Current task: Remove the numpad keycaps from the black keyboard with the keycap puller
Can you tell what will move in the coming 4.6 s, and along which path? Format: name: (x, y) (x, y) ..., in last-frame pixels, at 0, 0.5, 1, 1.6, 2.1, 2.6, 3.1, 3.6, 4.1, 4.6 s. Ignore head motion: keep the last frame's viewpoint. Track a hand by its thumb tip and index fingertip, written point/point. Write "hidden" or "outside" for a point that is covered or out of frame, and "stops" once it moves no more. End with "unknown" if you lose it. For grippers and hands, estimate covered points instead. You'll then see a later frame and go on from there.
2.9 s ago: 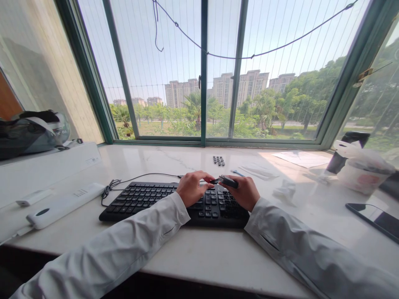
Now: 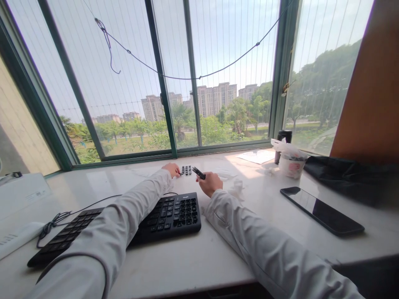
black keycap puller: (199, 173) (198, 173) (198, 174) (199, 173) (199, 168) (188, 174) (189, 175) (187, 172) (187, 174) (179, 176)
left hand: (180, 177)/(180, 174) (181, 177)/(180, 174) (181, 177)/(180, 174) (177, 186)/(178, 184) (179, 198)/(181, 199) (182, 198)/(182, 197) (178, 193)/(179, 194) (177, 192)/(179, 191) (180, 193)/(180, 193) (175, 198)/(177, 201)
right hand: (198, 177)/(198, 181) (197, 178)/(197, 181) (197, 178)/(197, 181) (197, 177)/(196, 180) (187, 168)/(187, 175) (177, 176)/(180, 177) (179, 177)/(180, 178) (176, 173)/(180, 176) (176, 175)/(180, 179) (171, 178)/(175, 181)

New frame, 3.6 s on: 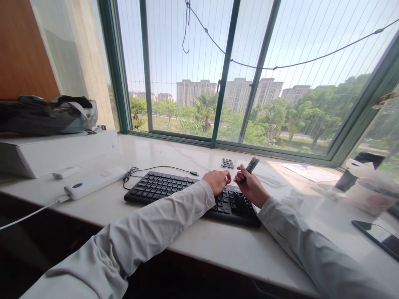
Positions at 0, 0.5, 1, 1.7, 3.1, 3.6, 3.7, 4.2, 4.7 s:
black keycap puller: (250, 168) (250, 169) (244, 169) (242, 168) (242, 171) (240, 174) (238, 174) (248, 169) (251, 170)
left hand: (229, 182)/(229, 182) (232, 184)/(229, 184) (229, 188)/(228, 191) (228, 191)/(229, 189) (230, 194)/(229, 190) (229, 192)/(228, 189) (229, 191)/(228, 189) (231, 192)/(230, 190) (234, 198)/(234, 190)
right hand: (240, 165)/(239, 169) (240, 167)/(238, 171) (237, 168)/(235, 172) (232, 168)/(232, 173) (231, 168)/(235, 181) (228, 170)/(232, 185) (227, 171)/(231, 186) (236, 166)/(244, 179) (239, 165)/(244, 179)

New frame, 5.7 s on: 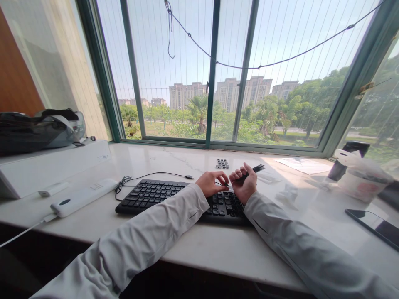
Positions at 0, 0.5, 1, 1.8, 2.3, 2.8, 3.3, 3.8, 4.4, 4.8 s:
black keycap puller: (251, 172) (248, 172) (240, 163) (238, 164) (237, 164) stops
black keycap: (227, 184) (227, 181) (221, 169) stops
left hand: (230, 191)/(228, 184) (230, 185)/(227, 180) (223, 171)/(221, 166) stops
right hand: (247, 160)/(245, 175) (248, 160)/(246, 171) (228, 163)/(228, 167) (223, 167)/(223, 171) (224, 167)/(223, 171) (222, 171)/(223, 175) (221, 173)/(223, 176) (222, 172)/(223, 175) stops

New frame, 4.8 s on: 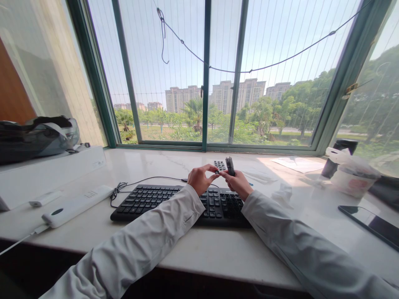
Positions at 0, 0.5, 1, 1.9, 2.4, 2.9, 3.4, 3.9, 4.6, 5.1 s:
black keycap puller: (231, 168) (231, 168) (230, 168) (230, 168) (230, 168) (229, 168) (229, 168) (234, 166) (232, 175) (231, 178)
black keycap: (218, 173) (218, 173) (218, 173) (218, 173) (218, 173) (217, 173) (217, 173) (216, 173) (208, 169) (206, 157)
left hand: (220, 175)/(218, 170) (220, 175)/(218, 170) (220, 175)/(218, 170) (220, 175)/(218, 170) (220, 175)/(218, 170) (219, 176)/(219, 171) (219, 176)/(218, 171) (218, 175)/(217, 170) (210, 172)/(209, 168) (206, 161)/(206, 158)
right hand: (219, 172)/(220, 176) (219, 172)/(221, 176) (219, 172)/(221, 176) (219, 172)/(221, 176) (219, 172)/(221, 176) (219, 172)/(221, 176) (219, 172)/(221, 176) (230, 168)/(230, 171) (237, 178)/(238, 179) (237, 180)/(237, 181)

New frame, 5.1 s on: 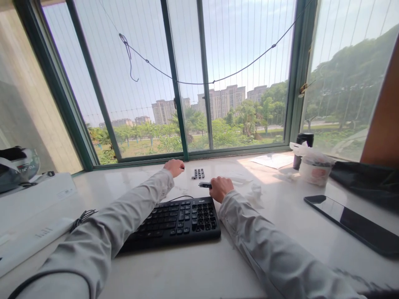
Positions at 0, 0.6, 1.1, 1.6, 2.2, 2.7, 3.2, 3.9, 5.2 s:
black keycap puller: (207, 185) (207, 186) (206, 187) (205, 187) (202, 179) (211, 170) (205, 178) (203, 179) (201, 181)
black keycap: (183, 168) (192, 169) stops
left hand: (183, 171)/(184, 169) (192, 170)/(191, 168) unknown
right hand: (212, 187)/(213, 187) (213, 188)/(213, 188) (213, 189)/(212, 189) (212, 189)/(212, 188) (205, 182)/(207, 182) (202, 168)/(208, 180) (196, 173)/(200, 186) (191, 176)/(199, 188) (189, 180)/(196, 190)

